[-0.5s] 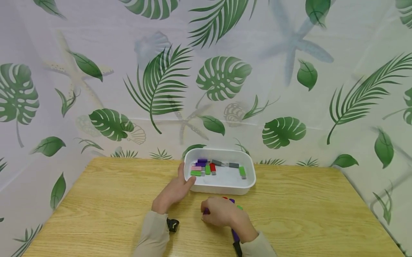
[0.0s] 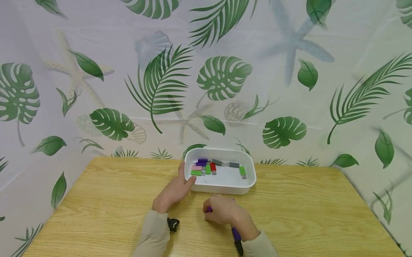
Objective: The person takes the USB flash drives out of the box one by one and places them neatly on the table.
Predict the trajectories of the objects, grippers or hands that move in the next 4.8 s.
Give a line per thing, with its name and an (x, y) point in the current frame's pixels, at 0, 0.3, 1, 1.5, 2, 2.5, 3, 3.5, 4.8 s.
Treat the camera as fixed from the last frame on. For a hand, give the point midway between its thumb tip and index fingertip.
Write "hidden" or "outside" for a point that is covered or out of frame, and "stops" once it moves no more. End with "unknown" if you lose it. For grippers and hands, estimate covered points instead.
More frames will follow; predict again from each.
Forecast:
right hand: (211, 209) (212, 210) (214, 209) (217, 207) (215, 206) (212, 189) (227, 172) (226, 167) (233, 172)

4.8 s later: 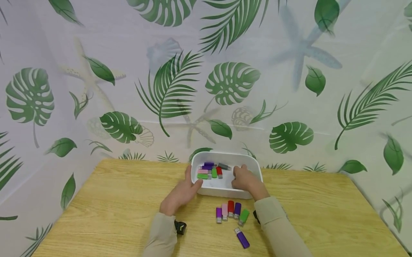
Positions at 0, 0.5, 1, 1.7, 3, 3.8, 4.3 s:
gray USB drive: hidden hidden (236, 175) (233, 194) (229, 237) (227, 236) (226, 239)
right hand: (239, 176) (239, 177) (236, 171) (232, 178) (226, 218) (225, 216) (226, 222)

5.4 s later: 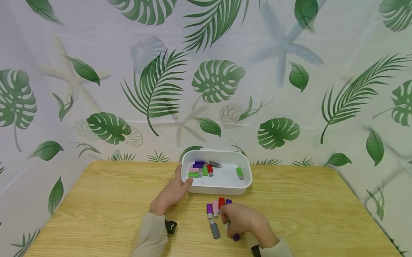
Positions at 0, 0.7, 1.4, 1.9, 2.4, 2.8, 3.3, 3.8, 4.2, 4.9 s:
dark purple USB drive: (235, 236) (232, 233) (224, 226) stops
right hand: (231, 221) (228, 217) (231, 220) (227, 218) (227, 195) (222, 171) (206, 169) (210, 169) (209, 168) (211, 171)

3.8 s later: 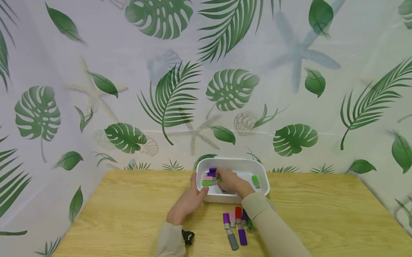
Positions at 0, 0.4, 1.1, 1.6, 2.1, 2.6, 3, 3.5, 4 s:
green USB drive: (220, 178) (219, 178) (226, 180) (231, 182) (221, 219) (222, 228) (221, 227) (218, 230) (218, 232)
right hand: (224, 178) (223, 176) (225, 179) (230, 180) (223, 217) (225, 227) (224, 226) (222, 227) (229, 229)

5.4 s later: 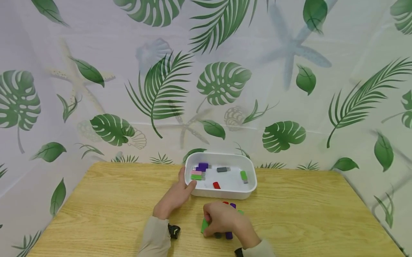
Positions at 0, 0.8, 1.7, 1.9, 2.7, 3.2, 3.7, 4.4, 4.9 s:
gray USB drive: (218, 235) (214, 228) stops
red USB drive: (216, 185) (216, 185) (216, 185) (216, 185) (216, 185) (221, 179) (225, 173) (250, 214) (245, 217)
right hand: (213, 220) (225, 221) (226, 178) (224, 175) (219, 172) (222, 180) (225, 170) (247, 211) (246, 213)

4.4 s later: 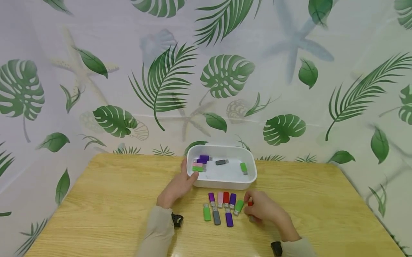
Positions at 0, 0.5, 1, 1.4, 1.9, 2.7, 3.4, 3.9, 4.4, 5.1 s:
red USB drive: (250, 203) (245, 206) (239, 201) (238, 201) (238, 200) (237, 200) hidden hidden hidden hidden
green USB drive: (239, 207) (238, 206) (233, 204) stops
right hand: (247, 201) (246, 203) (242, 201) (240, 200) (238, 198) (230, 171) (207, 167) (208, 169) (209, 171) (213, 164)

